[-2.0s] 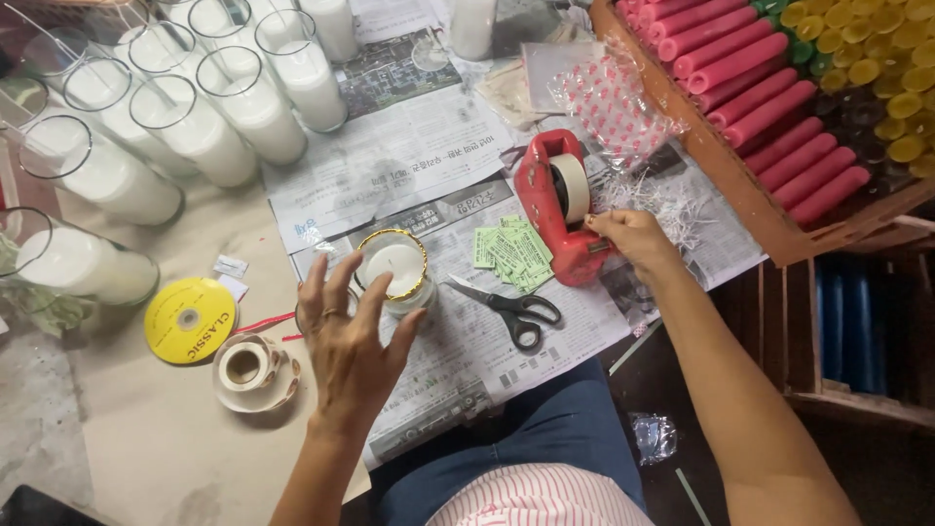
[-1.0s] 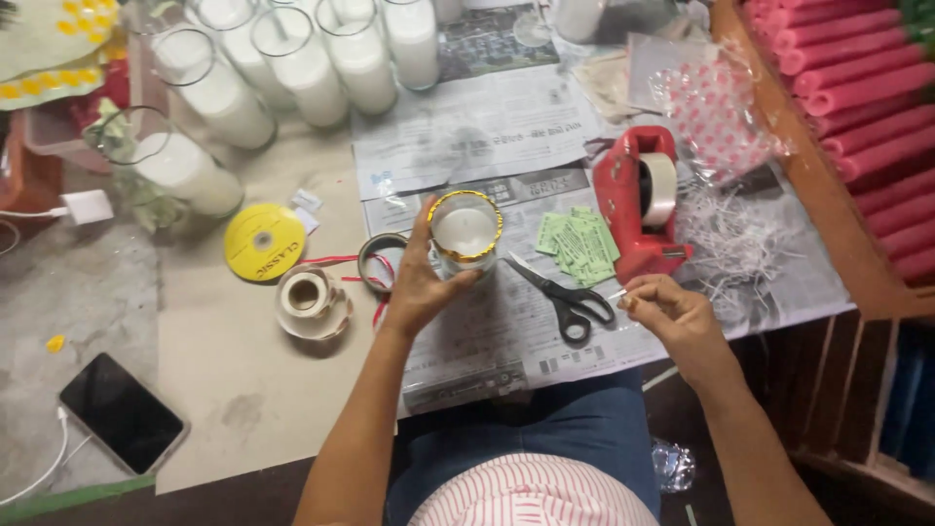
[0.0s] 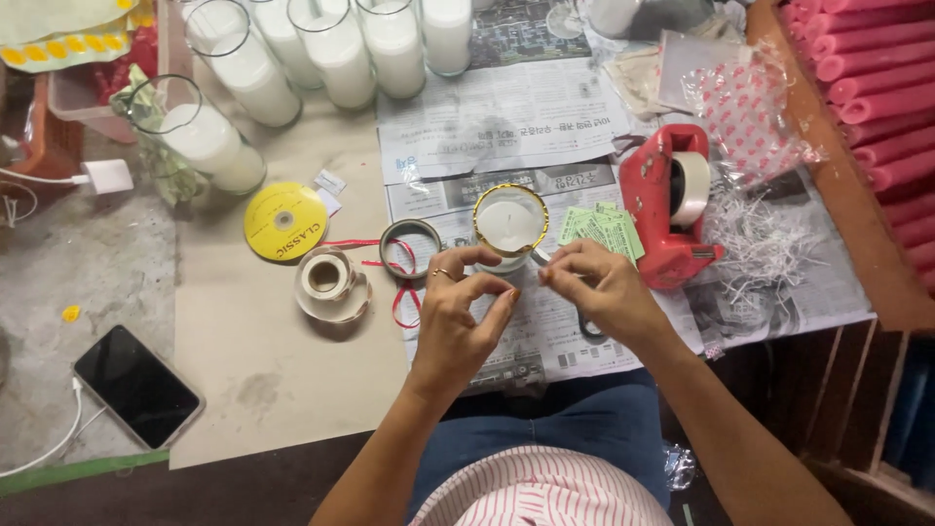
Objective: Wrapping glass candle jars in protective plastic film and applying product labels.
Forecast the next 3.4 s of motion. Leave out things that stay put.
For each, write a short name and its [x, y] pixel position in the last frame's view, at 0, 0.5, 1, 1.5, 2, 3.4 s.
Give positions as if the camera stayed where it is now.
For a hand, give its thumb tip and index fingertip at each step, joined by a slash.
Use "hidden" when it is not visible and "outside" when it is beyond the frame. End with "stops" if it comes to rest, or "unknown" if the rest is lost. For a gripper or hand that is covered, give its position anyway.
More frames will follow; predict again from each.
strip of clear tape: [536, 260] [531, 276] [509, 259] [507, 256] [505, 251] hidden
left hand: [515, 292]/[510, 297] [514, 287]/[514, 293] [484, 268]/[476, 265] [478, 255]/[470, 252] [484, 241]/[474, 235] [501, 248]/[492, 252]
right hand: [544, 272]/[545, 285] [567, 304]/[541, 268] [545, 264]/[549, 260] [540, 260]/[544, 260] [528, 248]/[550, 232] [511, 253]/[518, 258]

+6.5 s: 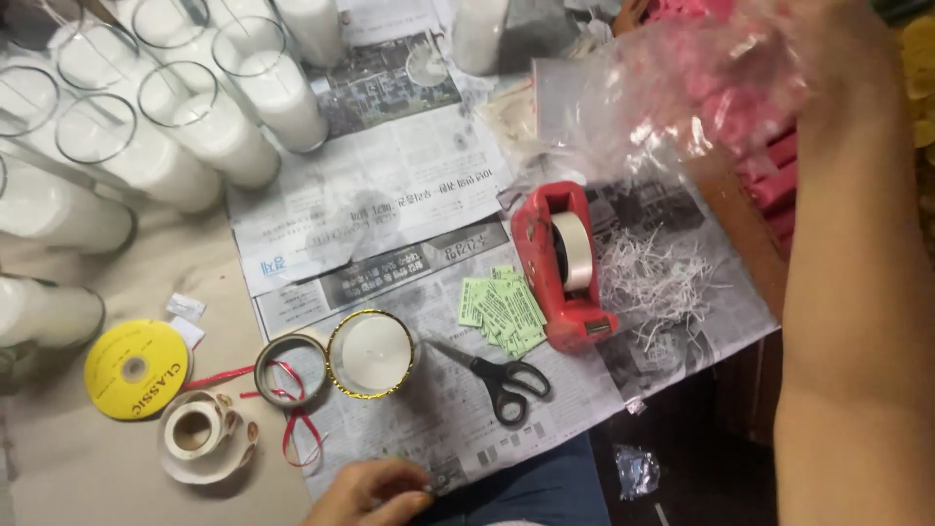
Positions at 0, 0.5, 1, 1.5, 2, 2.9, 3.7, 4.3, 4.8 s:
pink-dotted plastic bag: [709, 85] [727, 58] [573, 8] [573, 8] hidden hidden hidden hidden hidden
clear plastic bag: hidden hidden [617, 164] [732, 97] [522, 367] [439, 498] outside outside [393, 503]
left hand: [423, 498]/[427, 488] [575, 436]/[586, 423] [466, 491]/[475, 477] [484, 514]/[495, 502] [510, 462]/[500, 399] outside/[225, 521] [435, 518]/outside outside [389, 443]/[361, 467]
right hand: [759, 30]/[747, 27] [773, 64]/[766, 43] [621, 213]/[612, 167] [758, 143]/[743, 146] [571, 377]/[553, 378] [477, 465]/[482, 458] [481, 522]/outside [440, 472]/[446, 433] outside

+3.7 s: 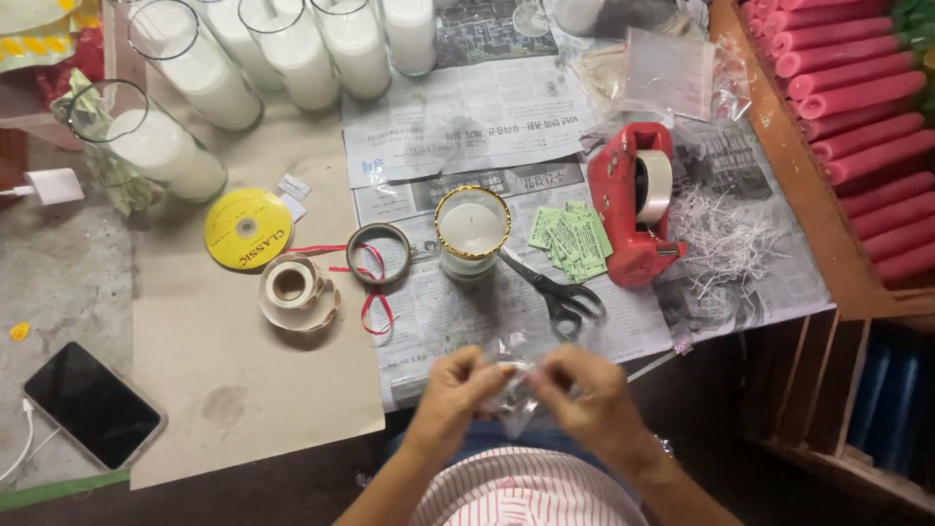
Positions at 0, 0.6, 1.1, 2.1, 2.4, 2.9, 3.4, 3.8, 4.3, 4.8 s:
white candle jar with gold rim: [472, 231] [472, 231] [472, 231] [462, 229] [490, 227] [498, 265] [482, 278] [473, 264] stops
clear plastic bag: [514, 389] [512, 360] [469, 340] [429, 351] [441, 320] [456, 299] [457, 281] [476, 290] [472, 264] [476, 240]
left hand: [498, 367]/[481, 386] [553, 423]/[561, 443] [468, 299]/[444, 309] [385, 377]/[400, 332] [407, 351]/[417, 298] [461, 295]/[457, 262] [455, 306]/[462, 244] [439, 296]/[435, 278] [417, 258]/[402, 234] [394, 229]/[377, 175]
right hand: [539, 376]/[549, 381] [511, 326]/[523, 291] [477, 392]/[475, 392] [447, 270]/[441, 182] [488, 240]/[518, 143] [518, 287]/[569, 219] [464, 308]/[478, 231] [526, 253]/[519, 221] [525, 235]/[520, 230] [564, 219]/[562, 192]

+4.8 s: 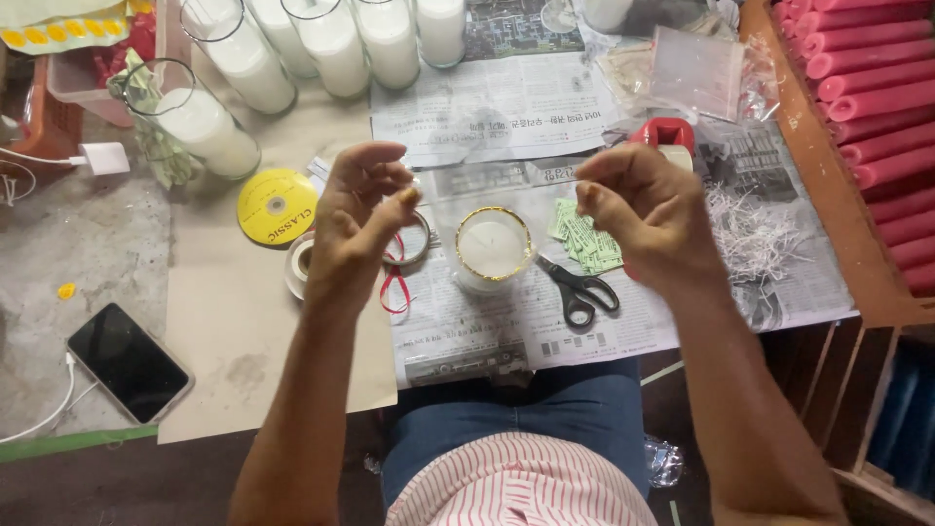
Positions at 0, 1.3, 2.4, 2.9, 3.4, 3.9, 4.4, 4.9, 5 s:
white candle jar with gold rim: [491, 250] [503, 252] [503, 281] stops
clear plastic bag: [494, 219] [505, 231] [475, 280] [476, 286] [472, 287] [470, 288] [480, 284] stops
left hand: [416, 205]/[404, 154] [513, 233]/[478, 229] [374, 262]/[381, 278] [416, 330]/[403, 295] [392, 306]/[383, 300] [363, 268]/[350, 281] [466, 285]/[461, 271] [459, 300]/[458, 278] [461, 296]/[456, 285]
right hand: [580, 203]/[579, 177] [563, 285]/[559, 270] [599, 263]/[601, 271] [590, 271]/[589, 264] [593, 268]/[595, 267] [594, 275]/[600, 276] [590, 273]/[597, 272] [544, 295]/[545, 269] [545, 293]/[544, 273]

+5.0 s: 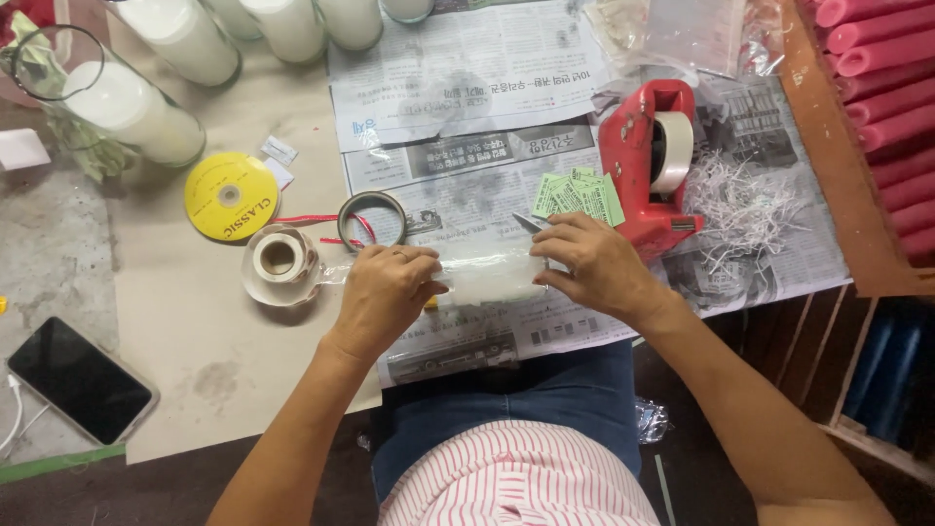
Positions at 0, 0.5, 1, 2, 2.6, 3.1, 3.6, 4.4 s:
white candle jar with gold rim: [489, 273] [497, 260] stops
clear plastic bag: [465, 273] [472, 262] [477, 264] [476, 253] [483, 258] stops
strip of clear tape: hidden hidden hidden hidden hidden [708, 205] [687, 223] [544, 235]
left hand: [444, 284]/[438, 273] [455, 259]/[445, 272] [460, 267]/[449, 275] [445, 244]/[435, 255] [451, 260]/[477, 246] [461, 300]/[475, 243] stops
right hand: [535, 277]/[534, 256] [560, 244]/[559, 246] [547, 259]/[546, 249] [547, 238]/[561, 241] [565, 230]/[570, 239] [713, 210]/[713, 207] [697, 219]/[697, 223] [552, 246]/[550, 235]

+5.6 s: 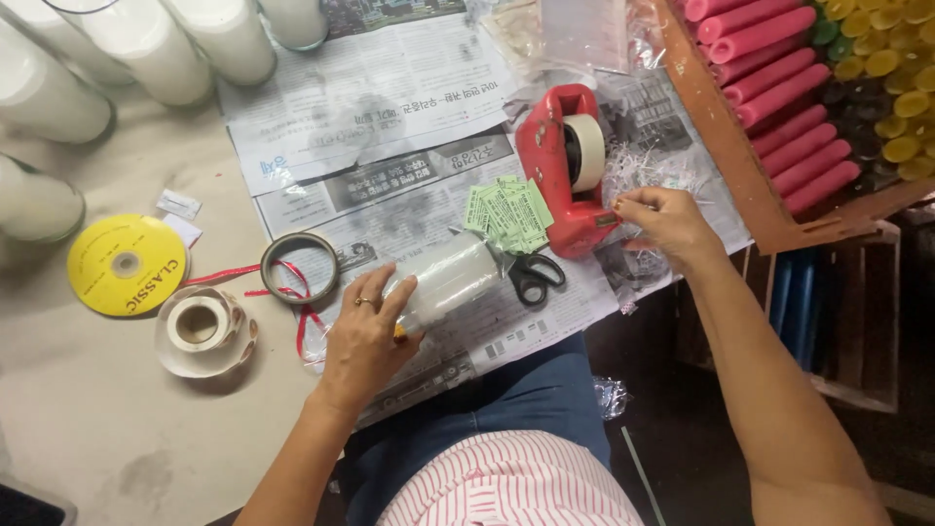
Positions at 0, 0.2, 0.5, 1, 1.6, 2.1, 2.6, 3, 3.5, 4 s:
white candle jar with gold rim: [446, 282] [447, 284] [447, 280] [441, 285] [434, 286] [428, 294] [444, 285] [463, 245] [443, 272] [450, 276]
clear plastic bag: [428, 289] [427, 294] [429, 288] [423, 295] [412, 303] [408, 306] [426, 297] [457, 260] [443, 280] [452, 289]
strip of clear tape: [609, 205] [600, 201] [611, 220] [566, 267] [387, 296] hidden hidden hidden hidden hidden
left hand: [411, 330]/[412, 280] [413, 332]/[413, 281] [412, 331]/[411, 279] [413, 332]/[412, 277] [411, 341]/[380, 279] [413, 337]/[342, 269] [469, 283]/[438, 249] [482, 256]/[440, 199] [441, 309]/[400, 251] [448, 248]/[451, 218]
right hand: [616, 207]/[615, 200] [606, 206]/[604, 205] [620, 228]/[621, 231] [576, 259]/[580, 256] [401, 309]/[398, 293] [378, 275]/[384, 250] [457, 320]/[477, 321] [457, 272]/[468, 235] [429, 304]/[459, 240] [461, 304]/[459, 278]

